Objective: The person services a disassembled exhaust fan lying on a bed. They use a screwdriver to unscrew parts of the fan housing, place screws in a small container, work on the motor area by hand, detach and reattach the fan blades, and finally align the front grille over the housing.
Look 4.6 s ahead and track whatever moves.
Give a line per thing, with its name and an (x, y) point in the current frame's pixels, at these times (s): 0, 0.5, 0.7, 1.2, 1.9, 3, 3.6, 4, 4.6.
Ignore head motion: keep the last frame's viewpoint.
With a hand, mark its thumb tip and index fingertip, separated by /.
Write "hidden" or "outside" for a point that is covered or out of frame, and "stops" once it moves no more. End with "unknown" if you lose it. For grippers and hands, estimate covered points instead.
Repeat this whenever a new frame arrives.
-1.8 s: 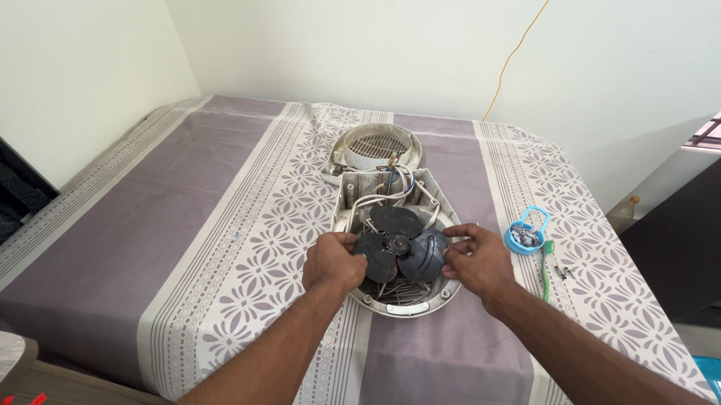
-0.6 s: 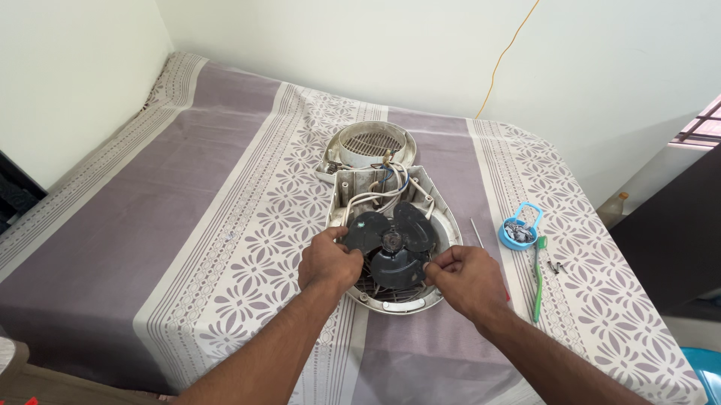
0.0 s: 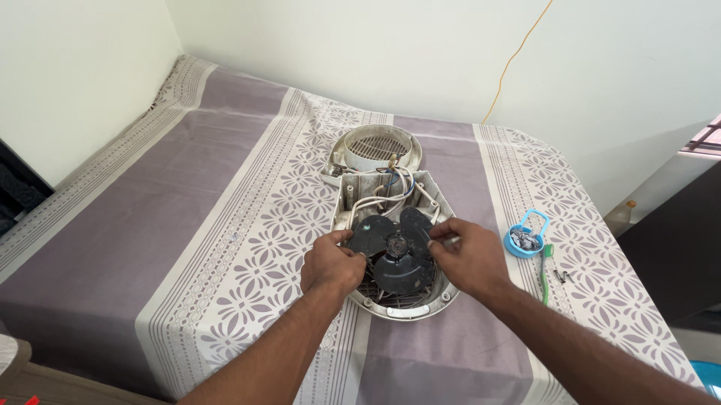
left hand: (359, 261)/(348, 233) (362, 262)/(349, 236) (362, 259)/(349, 236) (370, 264)/(356, 249) (368, 264)/(352, 248) (365, 262)/(348, 251) (369, 262)/(354, 254) stops
right hand: (432, 246)/(434, 235) (403, 257)/(396, 234) (405, 258)/(401, 238) (402, 264)/(405, 239) (398, 260)/(411, 244) (409, 261)/(396, 241) (402, 263)/(404, 245) (400, 265)/(409, 244) (391, 262)/(412, 248)

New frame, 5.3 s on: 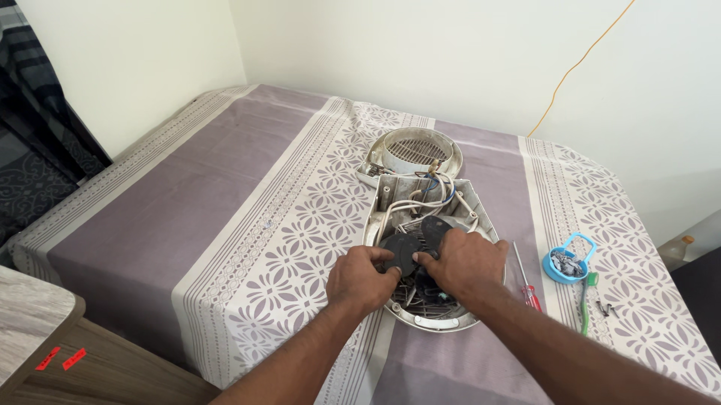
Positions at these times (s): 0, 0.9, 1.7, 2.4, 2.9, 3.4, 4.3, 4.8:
left hand: (398, 272)/(389, 257) (397, 276)/(391, 261) (397, 280)/(391, 259) (395, 278)/(387, 255) (391, 279)/(385, 255) (391, 275)/(386, 256) (387, 280)/(384, 260) (382, 275)/(385, 254)
right hand: (415, 262)/(450, 264) (430, 278)/(431, 248) (412, 263)/(447, 263) (468, 263)/(474, 240) (488, 284)/(474, 291) (486, 280)/(472, 275) (491, 299)/(479, 282) (484, 290)/(477, 271)

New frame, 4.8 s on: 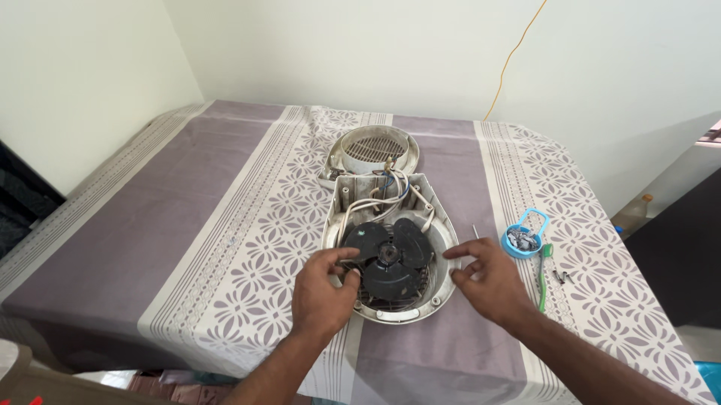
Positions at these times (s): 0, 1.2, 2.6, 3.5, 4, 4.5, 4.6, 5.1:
black three-blade fan impeller: (388, 254) (386, 252) (290, 235) (293, 235) (275, 245) (263, 231) (260, 229) (258, 218)
white fan housing with motor: (389, 246) (389, 248) (301, 233) (303, 231) (291, 234) (278, 229) (276, 228) (271, 224)
white front grille cover: (373, 153) (373, 153) (373, 153) (373, 153) (380, 170) (396, 182) (398, 184) (414, 213)
left hand: (355, 275)/(355, 254) (331, 265)/(320, 251) (263, 209)/(253, 200) (313, 242)/(296, 221) (338, 270)/(334, 243) (309, 269)/(314, 249) (303, 270)/(309, 249) (278, 266)/(292, 247)
right hand: (455, 275)/(447, 257) (457, 254)/(464, 231) (340, 290)/(361, 268) (410, 218)/(411, 221) (408, 216)/(401, 199) (412, 223)/(410, 215) (414, 227)/(412, 220) (425, 256)/(423, 246)

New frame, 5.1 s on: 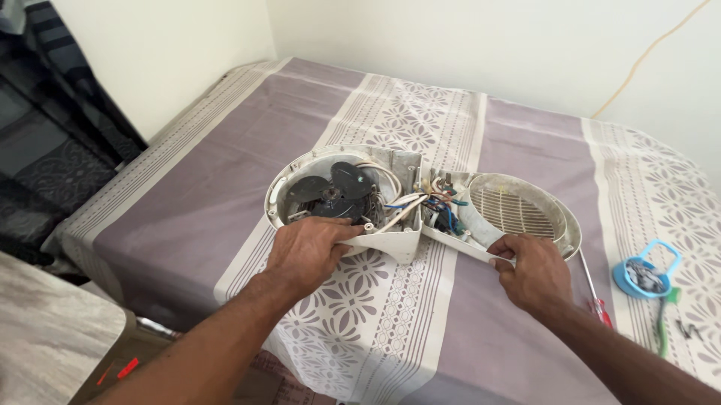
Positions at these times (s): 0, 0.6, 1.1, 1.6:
white front grille cover: (505, 218) (508, 259) (497, 263) (481, 257)
left hand: (344, 248)/(361, 230) (334, 251)/(350, 235) (319, 250)/(333, 226) (378, 260)/(369, 227)
right hand: (496, 262)/(495, 252) (491, 311)/(493, 299) (476, 325)/(468, 299) (478, 282)/(475, 273)

